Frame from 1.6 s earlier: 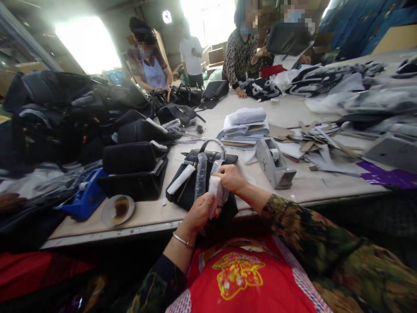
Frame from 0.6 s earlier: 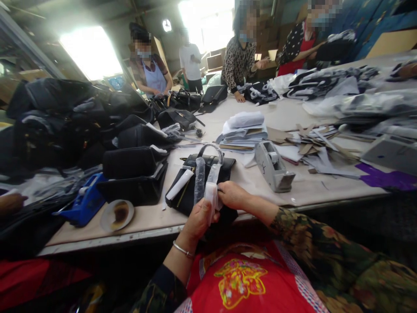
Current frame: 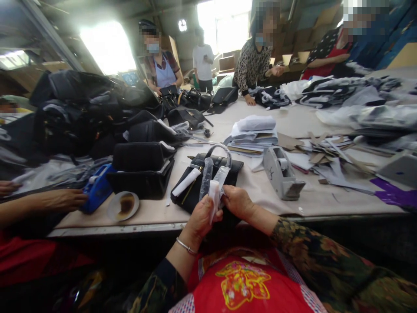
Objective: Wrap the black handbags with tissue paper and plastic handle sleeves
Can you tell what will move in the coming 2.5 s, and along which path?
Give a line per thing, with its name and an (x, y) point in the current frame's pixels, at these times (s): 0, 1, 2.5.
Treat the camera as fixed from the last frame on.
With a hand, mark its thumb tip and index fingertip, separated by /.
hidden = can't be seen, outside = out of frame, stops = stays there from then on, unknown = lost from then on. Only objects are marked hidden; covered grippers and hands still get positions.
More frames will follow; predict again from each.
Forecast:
left hand: (210, 197)/(219, 197) (213, 199)/(221, 207) (210, 200)/(219, 204)
right hand: (224, 195)/(222, 195) (220, 199)/(216, 198) (211, 177)/(212, 183)

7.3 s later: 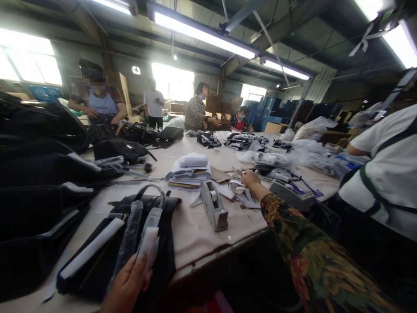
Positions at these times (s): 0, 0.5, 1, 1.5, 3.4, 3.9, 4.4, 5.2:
black handbag: (124, 245) (125, 244) (121, 249) (120, 249) (126, 231) (124, 231) (122, 247) (115, 259)
white tissue paper wrap: (148, 246) (148, 245) (144, 249) (143, 250) (145, 243) (145, 244) (149, 248) (145, 254)
brown cardboard strip: (240, 174) (234, 167) (180, 220) (192, 220) hidden hidden hidden hidden
right hand: (240, 173)/(241, 174) (232, 171)/(233, 172) (183, 231)/(184, 223) (189, 231)/(192, 223) (153, 255)/(151, 256) (157, 254)/(152, 255) (154, 252)/(154, 249) (141, 261)/(154, 262)

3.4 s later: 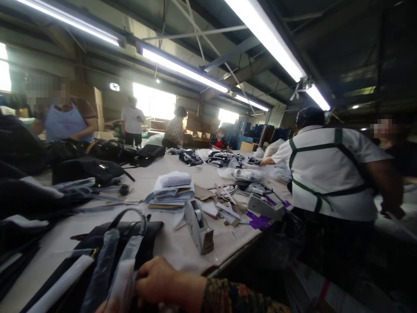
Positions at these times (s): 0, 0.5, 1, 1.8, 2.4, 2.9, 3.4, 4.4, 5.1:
black handbag: (98, 270) (96, 270) (92, 291) (81, 310) (79, 312) (82, 312) (81, 312) (82, 312) outside
white tissue paper wrap: (122, 282) (123, 282) (128, 285) (124, 295) (120, 297) (124, 295) (123, 295) (124, 304) outside
right hand: (132, 295)/(129, 298) (138, 293)/(132, 295) (134, 290)/(135, 287) (118, 305)/(134, 303) (117, 309)/(128, 305) (125, 297)/(133, 300) (150, 308)/(133, 306) (120, 300)/(121, 309) outside

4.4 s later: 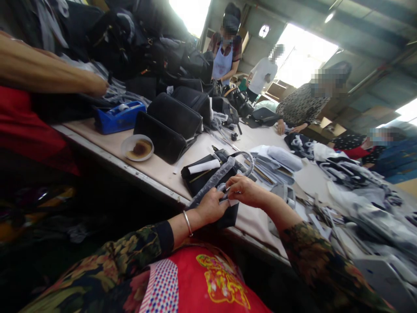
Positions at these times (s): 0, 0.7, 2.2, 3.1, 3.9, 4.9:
white tissue paper wrap: (229, 199) (228, 199) (227, 194) (230, 191) (222, 194) (225, 196)
right hand: (230, 195)/(230, 200) (226, 194)/(225, 199) (235, 196)/(226, 186) (233, 189)/(231, 191) (224, 202)/(223, 192) (221, 191)/(223, 192)

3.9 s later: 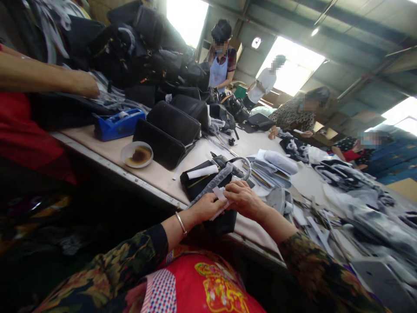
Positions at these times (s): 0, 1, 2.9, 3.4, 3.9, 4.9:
black handbag: (212, 189) (212, 188) (211, 186) (211, 187) (210, 189) (222, 172)
left hand: (228, 201)/(226, 207) (225, 205)/(224, 207) (233, 202)/(229, 203) (228, 205)/(225, 209) (228, 212)/(224, 207) unknown
right hand: (224, 207)/(223, 197) (221, 196)/(223, 197) (223, 195)/(221, 190) unknown

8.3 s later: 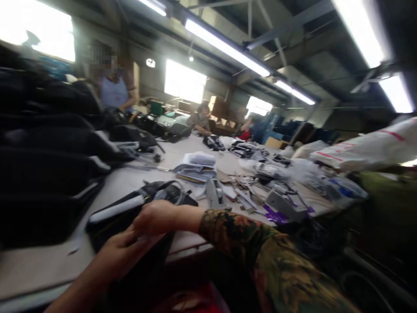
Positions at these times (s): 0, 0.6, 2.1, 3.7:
black handbag: (137, 224) (135, 231) (132, 232) hidden
right hand: (139, 233)/(141, 233) (155, 247)/(146, 235) (142, 244)/(145, 241) unknown

